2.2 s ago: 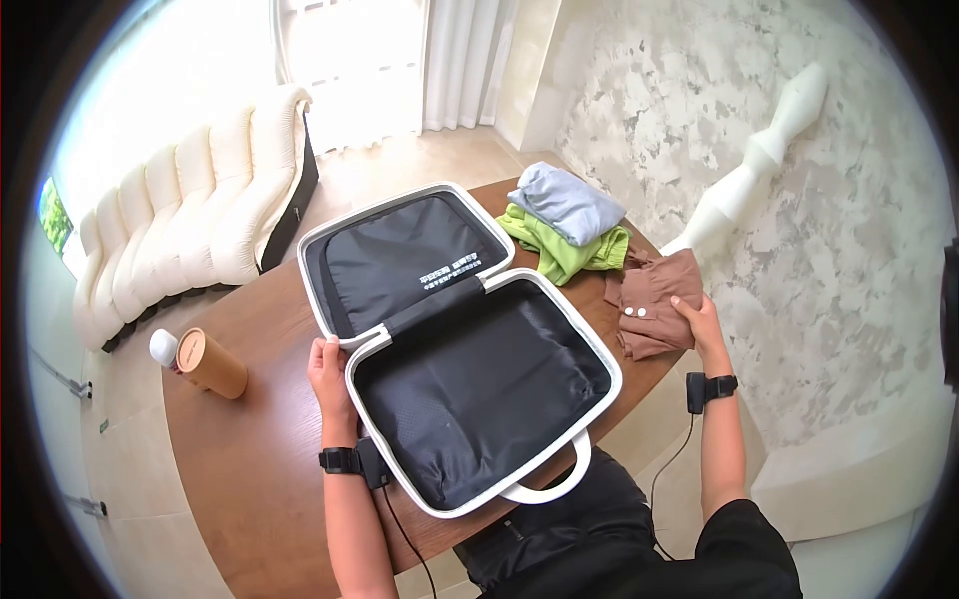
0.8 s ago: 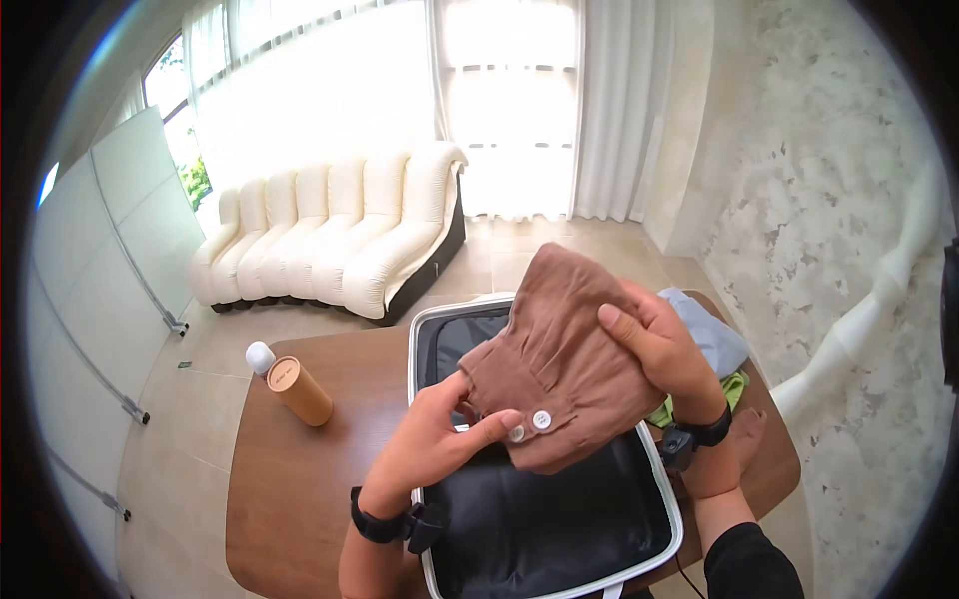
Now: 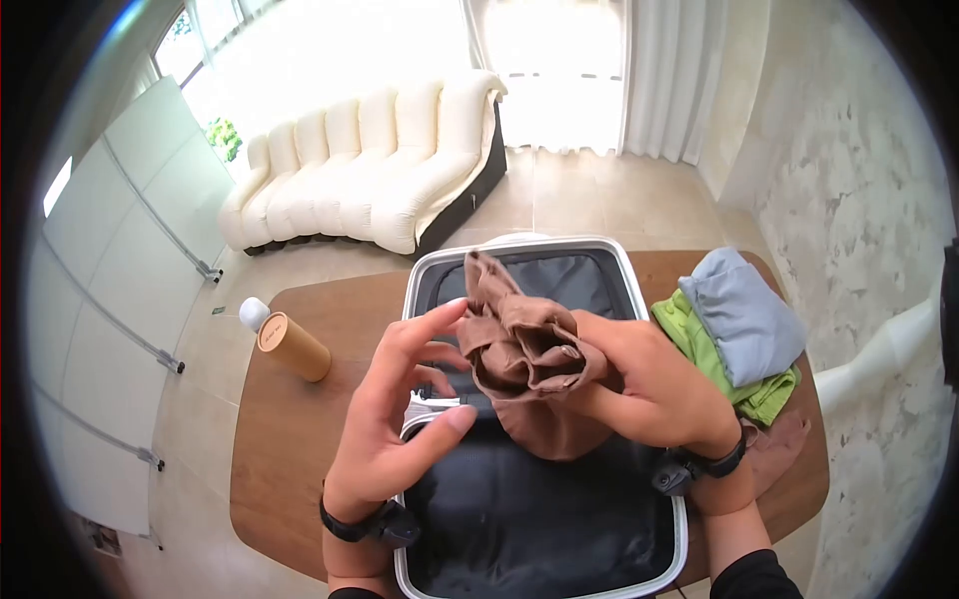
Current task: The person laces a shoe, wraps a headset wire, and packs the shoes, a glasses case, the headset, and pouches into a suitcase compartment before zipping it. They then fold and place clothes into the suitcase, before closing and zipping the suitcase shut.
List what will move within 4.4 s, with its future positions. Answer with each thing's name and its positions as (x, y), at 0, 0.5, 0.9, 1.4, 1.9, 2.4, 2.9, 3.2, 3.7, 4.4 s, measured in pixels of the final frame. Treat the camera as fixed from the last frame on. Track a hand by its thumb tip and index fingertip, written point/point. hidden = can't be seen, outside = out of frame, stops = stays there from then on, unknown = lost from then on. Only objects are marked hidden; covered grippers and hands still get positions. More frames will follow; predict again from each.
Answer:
brown suspender shorts with white buttons: (536, 359) (532, 407) (492, 410) (459, 392) (523, 408) (526, 382) (519, 409) (511, 399) (532, 423) (515, 414)
left hand: (462, 405)/(453, 304) (471, 407)/(476, 379) (389, 385)/(375, 359) (347, 363)/(333, 338) (475, 552)/(499, 508) (528, 493)/(539, 449) (498, 446)/(511, 413) (510, 475)/(534, 403) (479, 422)/(445, 327) (409, 386)/(402, 370)
right hand: (563, 395)/(533, 334) (559, 417)/(503, 345) (594, 322)/(586, 302) (622, 282)/(624, 271) (590, 305)/(597, 284) (567, 362)/(572, 318) (549, 407)/(553, 337) (530, 475)/(567, 410) (588, 402)/(578, 369) (612, 376)/(601, 346)

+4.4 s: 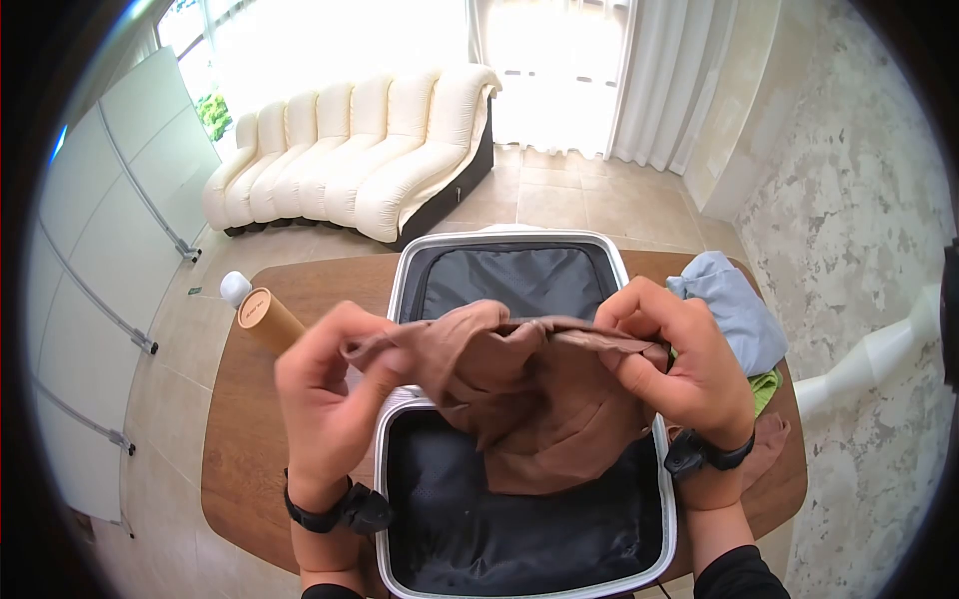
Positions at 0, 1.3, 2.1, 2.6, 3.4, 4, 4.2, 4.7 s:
brown suspender shorts with white buttons: (524, 392) (453, 395) (471, 375) (499, 360) (506, 360) (525, 387) (526, 387) (515, 380)
left hand: (411, 361)/(405, 343) (315, 313)/(325, 307) (305, 314)/(313, 305) (321, 316)/(324, 303) (354, 334)/(378, 337) (467, 390)/(477, 347) (460, 396)/(484, 370) (395, 386)/(435, 345)
right hand: (621, 357)/(610, 328) (604, 401)/(591, 372) (617, 340)/(610, 295) (665, 279)/(683, 255) (651, 291)/(635, 290) (584, 363)/(593, 324) (582, 371)/(576, 346) (616, 317)/(598, 287)

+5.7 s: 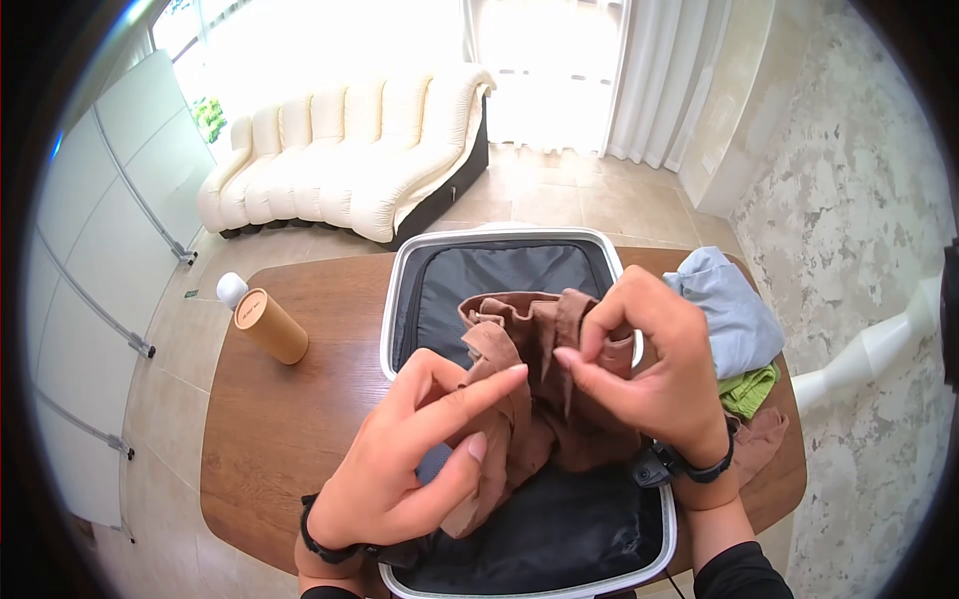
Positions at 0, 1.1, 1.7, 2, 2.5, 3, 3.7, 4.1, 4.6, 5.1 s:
brown suspender shorts with white buttons: (536, 392) (540, 374) (545, 407) (530, 393) (507, 378) (554, 357) (509, 364) (524, 361) (514, 372) (516, 497)
left hand: (470, 451)/(516, 374) (531, 536)/(534, 355) (494, 416)/(482, 336) (471, 394)/(469, 333) (432, 368)/(430, 293) (472, 382)/(441, 297) (460, 377)/(426, 276) (472, 413)/(471, 351) (444, 380)/(433, 347) (461, 471)/(466, 427)
right hand: (575, 348)/(600, 347) (556, 382)/(562, 318) (623, 381)/(627, 339) (620, 355)/(637, 278) (578, 397)/(569, 279) (610, 323)/(576, 293) (604, 371)/(584, 263) (606, 339)/(593, 307) (607, 340)/(612, 321) (607, 478)/(582, 470)

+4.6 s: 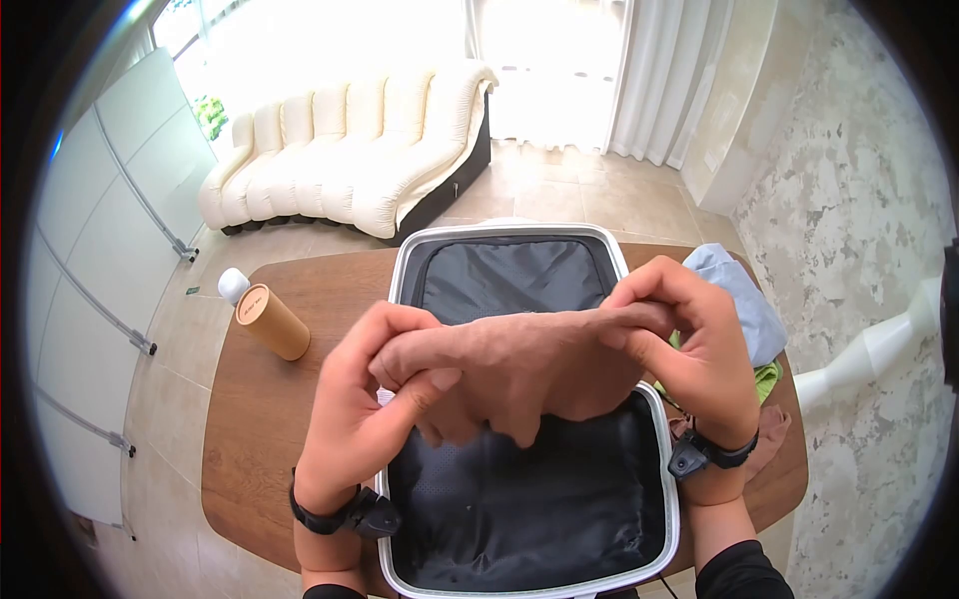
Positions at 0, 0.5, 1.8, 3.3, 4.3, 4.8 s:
brown suspender shorts with white buttons: (518, 367) (525, 493) (528, 425) (505, 498) (481, 470) (481, 454)
left hand: (448, 375)/(437, 341) (465, 466)/(471, 422) (514, 409)/(507, 330) (490, 511)/(450, 451) (461, 511)/(466, 439) (474, 516)/(471, 445)
right hand: (612, 335)/(617, 315) (612, 474)/(587, 465) (580, 409)/(580, 372) (664, 413)/(652, 386) (615, 370)/(624, 346) (665, 305)/(671, 287)

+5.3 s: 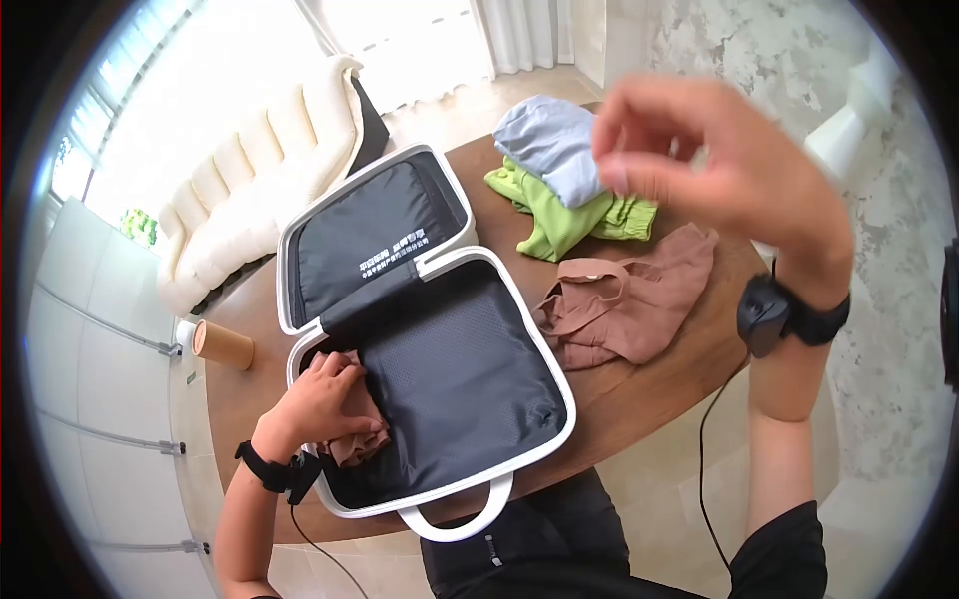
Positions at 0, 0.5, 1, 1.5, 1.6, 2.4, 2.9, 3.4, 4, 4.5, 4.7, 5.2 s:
brown suspender shorts with white buttons: (352, 407) (257, 454) stops
brown suspender shorts with white buttons: (629, 304) (627, 289) (431, 246) (428, 268) (421, 252) (308, 310) (344, 311) (415, 287) (438, 324) (395, 286) (420, 284) (424, 326)
left hand: (373, 427)/(358, 371) (388, 457)/(381, 417) (358, 393)/(337, 270) (311, 281)/(329, 249) (294, 271)/(311, 245) (210, 262)/(222, 243) (242, 287)/(260, 275) (252, 257)/(261, 282) (376, 367)/(354, 296) (301, 317)/(270, 338) (369, 437)/(341, 407) (366, 332)/(354, 285)
right hand: (601, 196)/(615, 172) (615, 288)/(598, 256) (394, 269)/(389, 191) (411, 222)/(410, 169) (433, 158)/(435, 128) (518, 54)/(464, 100) (376, 276)/(390, 254) (388, 208)/(403, 182) (368, 254)/(375, 226) (385, 211)/(396, 191) (384, 204)/(400, 188) (361, 250)/(371, 222)

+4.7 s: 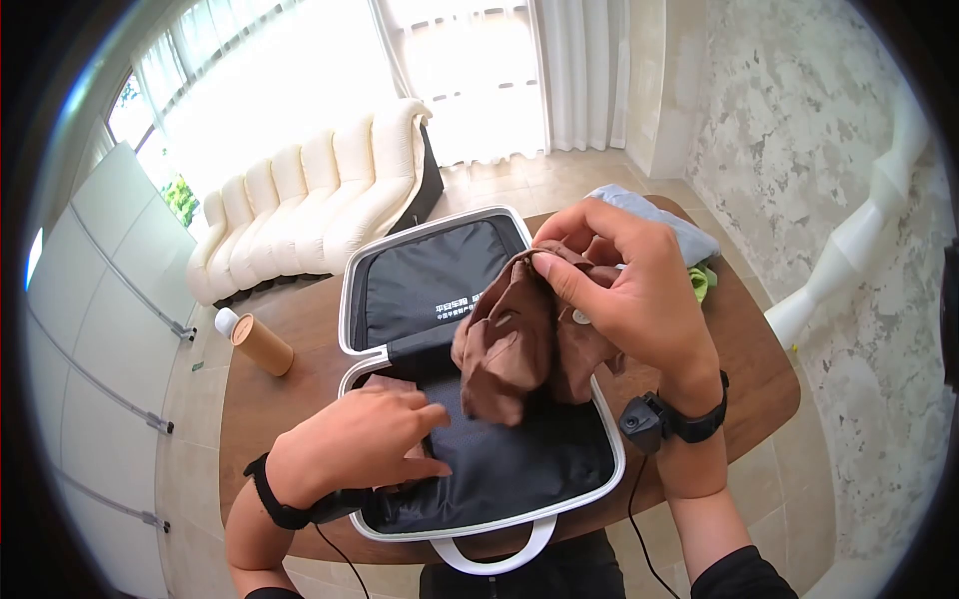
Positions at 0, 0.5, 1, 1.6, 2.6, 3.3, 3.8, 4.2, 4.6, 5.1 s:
brown suspender shorts with white buttons: (524, 332) (518, 370) (482, 353) (473, 361) (482, 345) (460, 367) (458, 353) (455, 350) (458, 346) (467, 340)
left hand: (443, 462)/(420, 430) (493, 361)/(476, 320) (424, 318)/(411, 323) (403, 333)/(392, 331) (424, 329)/(369, 364) (431, 312)/(433, 311) (438, 341)/(437, 284) (433, 339)/(433, 277) (436, 330)/(433, 273) (454, 359)/(447, 260)
right hand: (545, 259)/(554, 249) (520, 290)/(527, 270) (541, 317)/(554, 288) (542, 337)/(566, 289) (545, 302)/(556, 273) (472, 385)/(465, 314) (466, 385)/(455, 303) (476, 361)/(461, 290) (465, 357)/(453, 289) (475, 338)/(468, 291)

